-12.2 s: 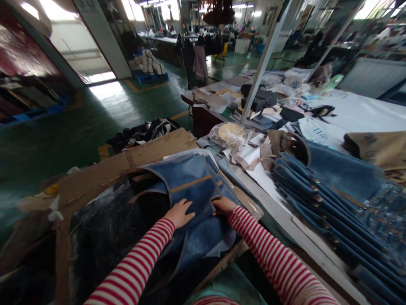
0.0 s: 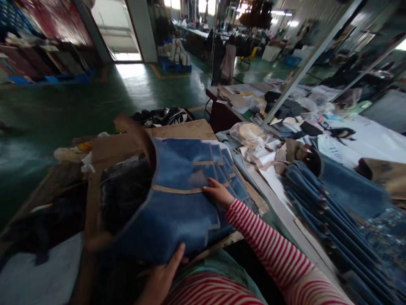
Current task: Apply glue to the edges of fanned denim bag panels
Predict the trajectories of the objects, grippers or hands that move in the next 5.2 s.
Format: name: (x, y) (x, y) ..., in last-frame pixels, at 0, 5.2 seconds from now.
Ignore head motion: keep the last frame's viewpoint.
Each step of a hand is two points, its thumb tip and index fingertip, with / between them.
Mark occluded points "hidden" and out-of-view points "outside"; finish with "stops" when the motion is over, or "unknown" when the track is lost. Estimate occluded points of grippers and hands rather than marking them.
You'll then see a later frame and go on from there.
right hand: (203, 186)/(205, 177) (167, 137)/(164, 123)

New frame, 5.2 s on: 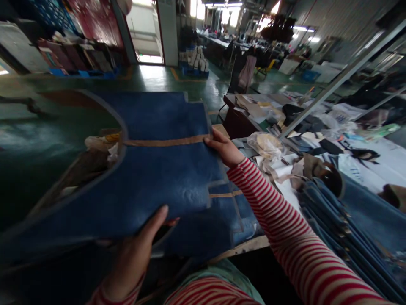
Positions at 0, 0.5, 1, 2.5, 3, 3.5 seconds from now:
blue denim bag panel with tan stripe: (160, 154) (198, 181) (200, 176) (196, 179) hidden hidden
blue denim bag panel with tan stripe: hidden hidden outside outside (121, 194) (192, 188)
right hand: (205, 139)/(201, 126) (219, 176)/(220, 165) (219, 171)/(220, 164) (102, 287)/outside (194, 154)/(188, 139) (212, 177)/(212, 170)

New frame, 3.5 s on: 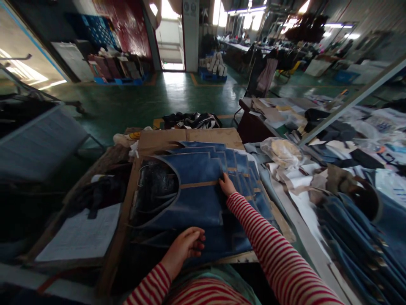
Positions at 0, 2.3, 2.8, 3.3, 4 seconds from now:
blue denim bag panel with tan stripe: hidden (124, 228) (44, 279) (148, 142) (195, 173)
left hand: (197, 232)/(201, 232) (87, 254)/(99, 245) unknown
right hand: (219, 179)/(220, 172) (122, 226)/(128, 213) (62, 276)/(72, 251) (191, 101)/(189, 97) (218, 177)/(217, 178)

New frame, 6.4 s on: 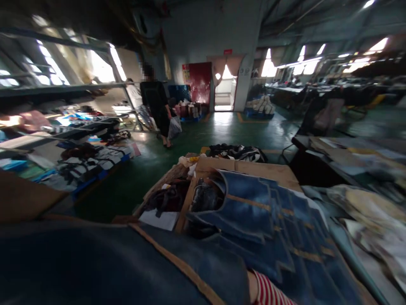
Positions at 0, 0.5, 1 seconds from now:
blue denim bag panel with tan stripe: hidden (208, 199) (241, 225)

